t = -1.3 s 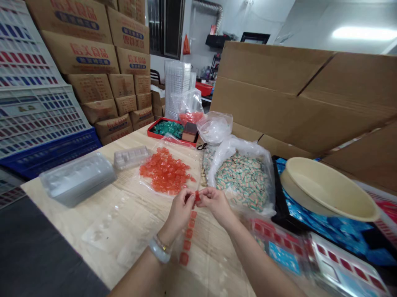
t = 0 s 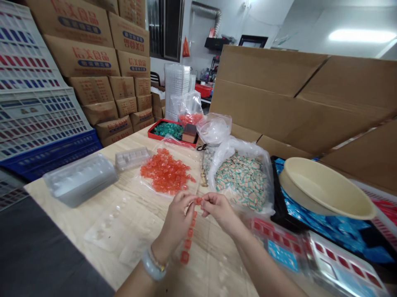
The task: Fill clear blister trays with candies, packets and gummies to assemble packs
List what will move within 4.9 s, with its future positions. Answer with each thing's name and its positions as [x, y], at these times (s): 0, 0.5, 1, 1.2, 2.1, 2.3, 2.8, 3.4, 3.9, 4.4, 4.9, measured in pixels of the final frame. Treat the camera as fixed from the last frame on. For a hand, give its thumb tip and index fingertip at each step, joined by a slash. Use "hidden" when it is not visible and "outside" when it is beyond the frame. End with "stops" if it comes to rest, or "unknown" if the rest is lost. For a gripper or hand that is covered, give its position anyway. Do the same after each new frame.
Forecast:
small red wrapped candy: [198, 200] [198, 210] [199, 228] [200, 239] [205, 246] [205, 248] [209, 254] outside [226, 264] [227, 262] [228, 259]
left hand: [193, 203]/[200, 196] [198, 208]/[197, 213] [196, 228]/[200, 234] [197, 236]/[201, 242] [208, 250]/[199, 253] [203, 251]/[194, 258] [208, 257]/[206, 256] outside/[222, 290] [220, 284]/[227, 277] [230, 260]/[236, 270] [215, 226]/[221, 227]
right hand: [199, 202]/[201, 205] [198, 213]/[200, 215] [203, 224]/[202, 225] [204, 233]/[201, 233] [209, 244]/[210, 250] [207, 244]/[209, 250] [210, 251]/[213, 258] outside [228, 263]/[224, 264] [233, 264]/[227, 264] [231, 221]/[226, 224]

